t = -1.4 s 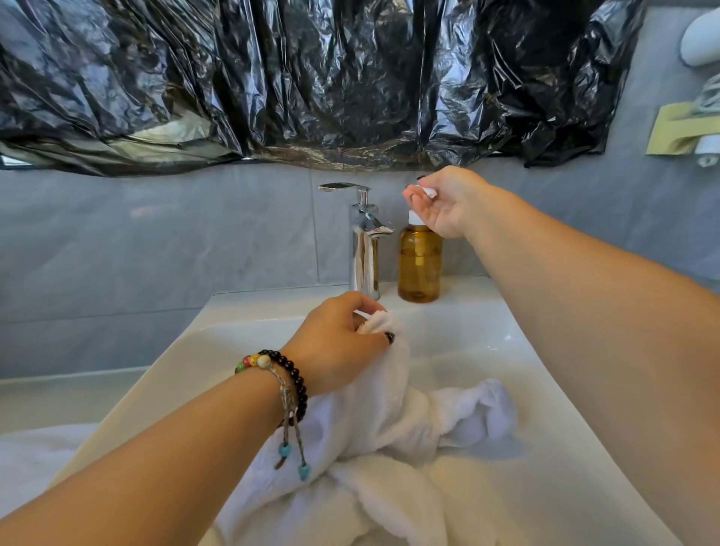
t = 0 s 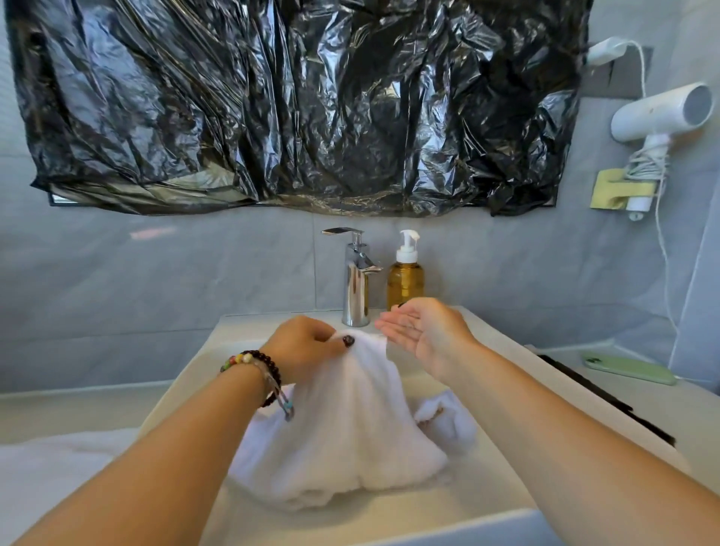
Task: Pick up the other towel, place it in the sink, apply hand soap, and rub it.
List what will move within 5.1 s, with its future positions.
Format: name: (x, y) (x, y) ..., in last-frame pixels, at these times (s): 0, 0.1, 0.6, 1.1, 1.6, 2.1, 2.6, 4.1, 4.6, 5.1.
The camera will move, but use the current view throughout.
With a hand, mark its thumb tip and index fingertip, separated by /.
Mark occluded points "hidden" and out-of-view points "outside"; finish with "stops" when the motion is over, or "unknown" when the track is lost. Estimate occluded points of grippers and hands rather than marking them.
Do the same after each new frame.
white towel with orange embroidery: (349, 428) (343, 406) (329, 384) (340, 405) (339, 395) (338, 398) (343, 410) (363, 489) (374, 463) (387, 420)
left hand: (348, 337)/(335, 361) (332, 302)/(333, 330) (294, 261)/(277, 289) (354, 315)/(342, 321) (340, 277)/(324, 308) (343, 278)/(337, 301) (345, 290)/(333, 314) (337, 356)/(341, 358) (338, 368)/(358, 379) (309, 364)/(336, 371)
right hand: (398, 313)/(388, 313) (385, 297)/(380, 303) (356, 287)/(357, 295) (358, 295)/(371, 309) (356, 282)/(389, 314) (358, 286)/(389, 313) (360, 288)/(388, 325) (323, 352)/(337, 362) unknown

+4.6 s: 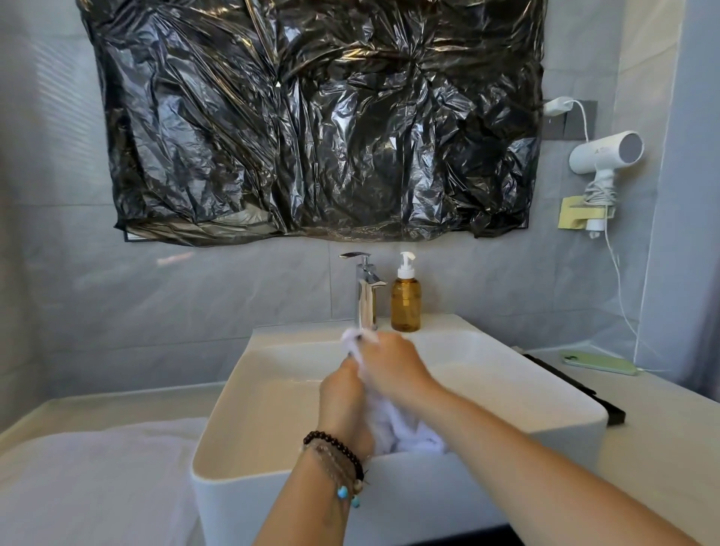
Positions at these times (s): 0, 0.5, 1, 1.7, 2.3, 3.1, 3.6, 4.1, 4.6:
white towel with orange embroidery: (388, 419) (396, 389) (390, 392) (397, 394) (398, 391) (384, 382) (373, 383) (378, 381) (376, 356)
left hand: (360, 354)/(374, 361) (339, 352)/(358, 358) (339, 350)/(362, 365) (345, 355)/(344, 375) (356, 364)/(368, 365) (354, 303)/(355, 317) (354, 297)/(358, 307) (363, 298)/(369, 306) (339, 279)/(346, 300)

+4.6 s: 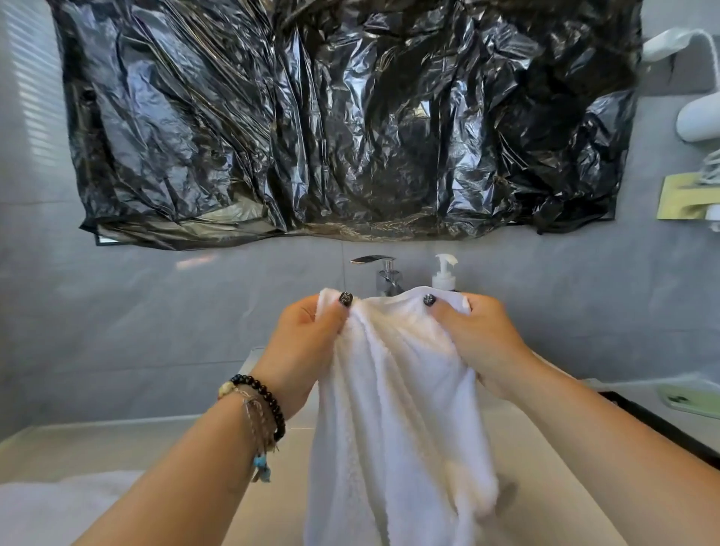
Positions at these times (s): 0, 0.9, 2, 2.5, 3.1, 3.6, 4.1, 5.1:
white towel with orange embroidery: (399, 411) (386, 447) (379, 448) (391, 454) (403, 455) (483, 341) (428, 468) (368, 485)
left hand: (344, 296)/(357, 325) (383, 324)/(391, 313) (303, 267)/(370, 262) (342, 293)/(384, 299) (321, 307)/(327, 331) (477, 472)/(469, 441) (423, 352)/(425, 316) (440, 447)/(437, 429)
right hand: (424, 304)/(429, 326) (359, 269)/(345, 313) (330, 278)/(322, 230) (444, 241)/(396, 256) (401, 335)/(418, 354) (530, 85)/(526, 126) (401, 427)/(392, 344) (401, 358)/(356, 349)

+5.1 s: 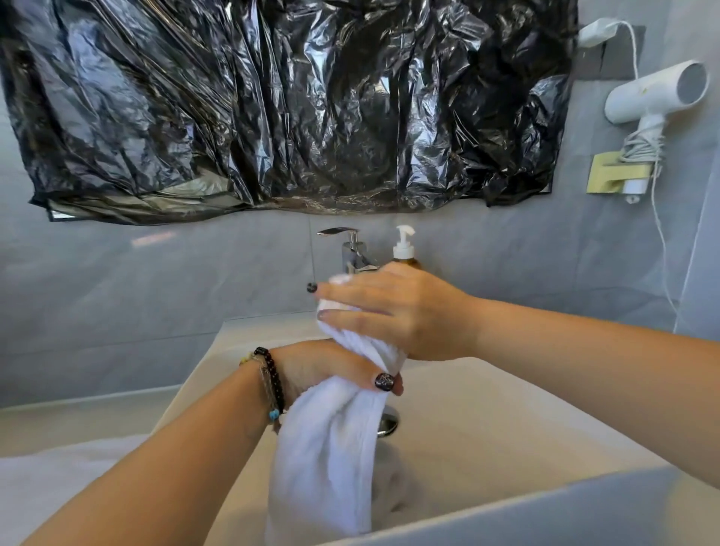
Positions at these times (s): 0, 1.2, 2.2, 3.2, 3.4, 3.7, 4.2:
white towel with orange embroidery: (338, 417) (378, 381) (330, 394) (348, 392) (348, 397) stops
left hand: (395, 381)/(394, 371) (396, 369)/(397, 331) (345, 306)/(327, 354) (341, 293)/(365, 315) (341, 296)/(363, 319) (344, 296)/(363, 318) (335, 296)/(356, 317)
right hand: (363, 315)/(324, 308) (419, 324)/(412, 312) (366, 292)/(363, 302) (400, 226)/(395, 236) (401, 231)/(394, 233) (398, 233)/(392, 233) (399, 237)/(392, 239)

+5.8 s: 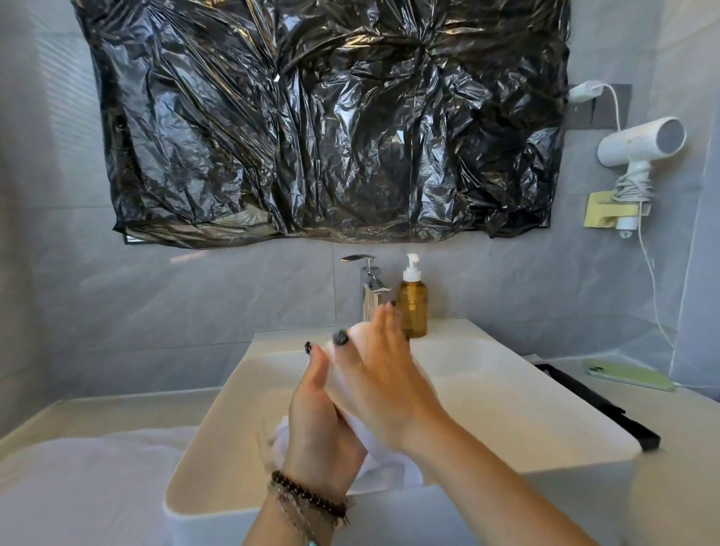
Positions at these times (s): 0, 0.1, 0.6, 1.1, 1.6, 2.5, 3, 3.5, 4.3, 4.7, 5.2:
white towel with orange embroidery: (371, 445) (399, 395) (394, 416) (365, 428) (381, 391) (384, 390) (402, 393) (398, 385) (371, 385) (367, 387) (391, 403)
left hand: (331, 344)/(380, 338) (342, 345)/(367, 350) unknown
right hand: (334, 337)/(373, 301) (292, 420)/(336, 337) (306, 390)/(335, 336) (340, 388)/(381, 416) (399, 339)/(403, 361) (394, 332)/(384, 342) (414, 325)/(417, 363) (407, 321)/(407, 356) (386, 336)/(414, 370) (402, 339)/(410, 369) (425, 334)/(437, 357)

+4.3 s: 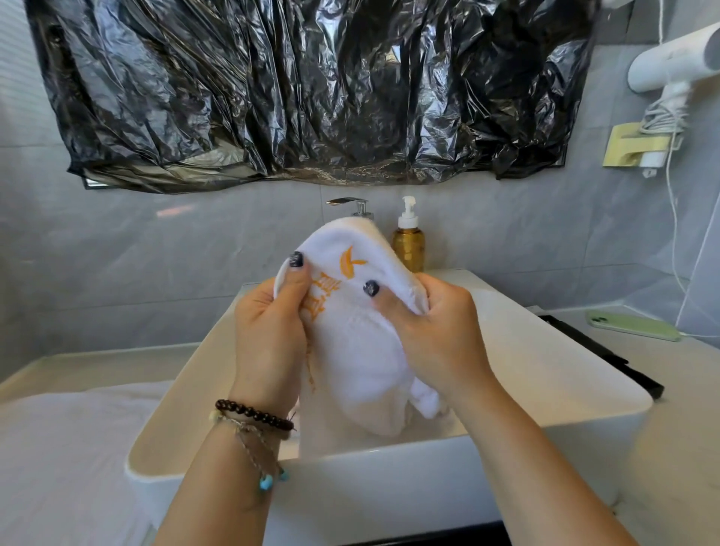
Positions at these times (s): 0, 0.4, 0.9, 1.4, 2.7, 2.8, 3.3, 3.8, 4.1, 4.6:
white towel with orange embroidery: (354, 338) (350, 339) (377, 357) (382, 353) (351, 346) (335, 334) (341, 391) (369, 358) (362, 354) (355, 344)
left hand: (301, 248)/(322, 293) (283, 254)/(299, 296) (383, 299)/(375, 337) (360, 287)/(329, 335) (371, 350)/(361, 339) (358, 334)/(356, 333) (382, 373)/(372, 368) (377, 347)/(368, 329) (367, 357)/(357, 340) (368, 352)/(349, 320)
right hand: (371, 282)/(404, 320) (392, 287)/(399, 319) (418, 281)/(431, 306) (382, 262)/(398, 296) (386, 293)/(382, 275) (388, 333)/(365, 253) (387, 326)/(372, 322) (373, 376)/(377, 369) (367, 371)/(372, 356) (333, 197)/(337, 201)

